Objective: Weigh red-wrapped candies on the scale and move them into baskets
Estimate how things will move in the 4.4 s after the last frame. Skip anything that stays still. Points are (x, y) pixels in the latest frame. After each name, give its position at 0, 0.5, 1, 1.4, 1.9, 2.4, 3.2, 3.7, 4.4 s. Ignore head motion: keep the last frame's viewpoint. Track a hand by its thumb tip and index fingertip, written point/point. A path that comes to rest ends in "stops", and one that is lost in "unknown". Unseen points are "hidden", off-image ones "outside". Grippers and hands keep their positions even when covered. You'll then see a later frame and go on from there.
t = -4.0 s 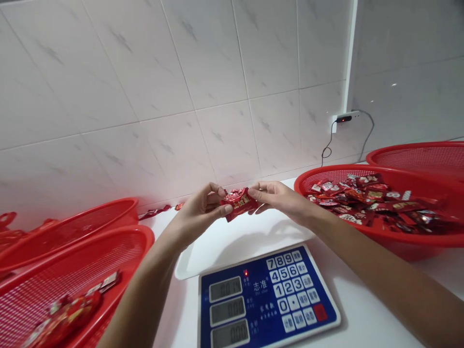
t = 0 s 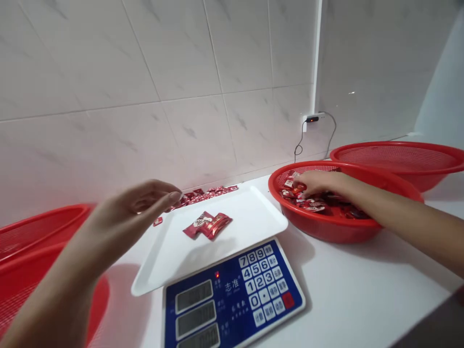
red and black wrapped candy: hidden (325, 181) (240, 202) (219, 202) (239, 222) (241, 227) stops
right hand: (303, 198)/(293, 187) (328, 200)/(326, 189) (237, 219)/(232, 189) (215, 212)/(224, 213) (257, 196)/(257, 198) (300, 191)/(298, 188) (260, 181)/(261, 178) unknown

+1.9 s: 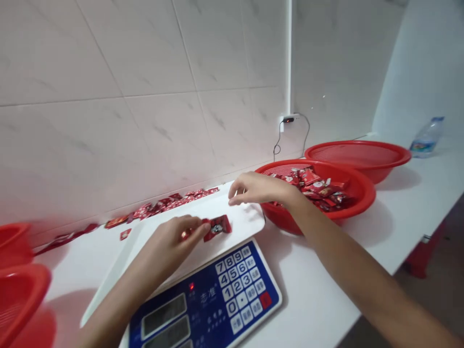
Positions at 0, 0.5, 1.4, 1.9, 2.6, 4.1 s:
red candy with white label: hidden hidden hidden hidden (192, 213) (231, 191)
left hand: (213, 223)/(202, 243) (198, 216)/(188, 229) (185, 216)/(178, 223) (190, 216)/(180, 235) (191, 209)/(194, 214) (165, 223)/(160, 224)
right hand: (235, 200)/(235, 202) (279, 191)/(277, 189) (240, 184)/(241, 180) unknown

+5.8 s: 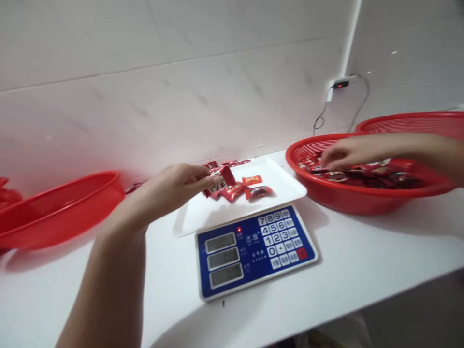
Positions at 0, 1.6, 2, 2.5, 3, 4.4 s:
red candy with white label: (220, 180) (223, 201) hidden hidden hidden hidden
handful of red candies: hidden hidden (261, 185) (255, 177) (209, 157) hidden
left hand: (225, 174)/(211, 191) (232, 184)/(223, 160) (279, 193)/(265, 172) (273, 180)/(266, 175) (225, 158)/(217, 154) unknown

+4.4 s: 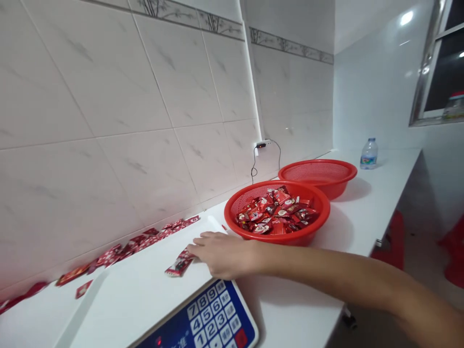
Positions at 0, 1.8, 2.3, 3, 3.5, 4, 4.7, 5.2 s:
large red and gold candy packet: hidden (231, 225) (193, 249) (125, 289) stops
red and yellow wrapped candy: hidden hidden hidden (210, 238) (147, 287) (158, 275) stops
right hand: (205, 270)/(185, 259) (239, 240)/(228, 222) (281, 229)/(273, 223) (204, 236)/(198, 227) (274, 229)/(257, 228) unknown

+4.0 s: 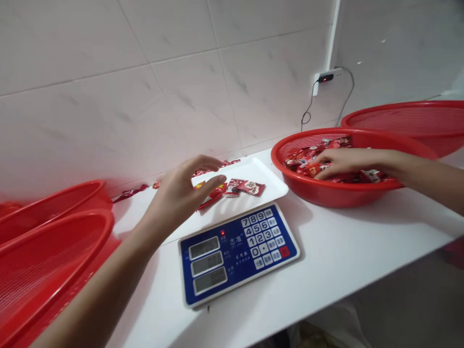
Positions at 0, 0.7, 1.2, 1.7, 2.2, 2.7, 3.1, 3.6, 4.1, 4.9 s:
red candy with white edge: hidden hidden hidden hidden (291, 153) (233, 156) (243, 166) (219, 193) (213, 197) (219, 204)
orange-red wrapped candy: hidden (323, 145) (320, 147) (332, 121) (329, 123) hidden hidden hidden hidden hidden
left hand: (224, 177)/(221, 171) (222, 174)/(216, 169) (219, 180)/(216, 175) (312, 157)/(297, 149) (296, 151)/(286, 159) (238, 158)/(232, 167) (250, 168)/(244, 179) (225, 193)/(225, 204) (220, 193)/(228, 205) (208, 194)/(198, 186)

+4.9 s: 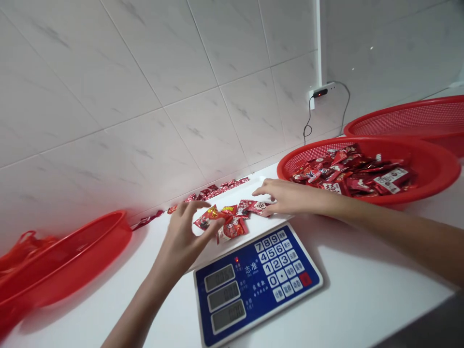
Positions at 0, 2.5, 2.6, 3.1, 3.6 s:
dark red wrapped candy: hidden (231, 185) (228, 182) (233, 186) (241, 197)
red wrapped candy: hidden (224, 203) (215, 196) (219, 206) (223, 219)
right hand: (262, 213)/(253, 198) (228, 190)/(222, 183) (223, 188)/(219, 184) (231, 185)/(232, 187) (237, 196)/(238, 197)

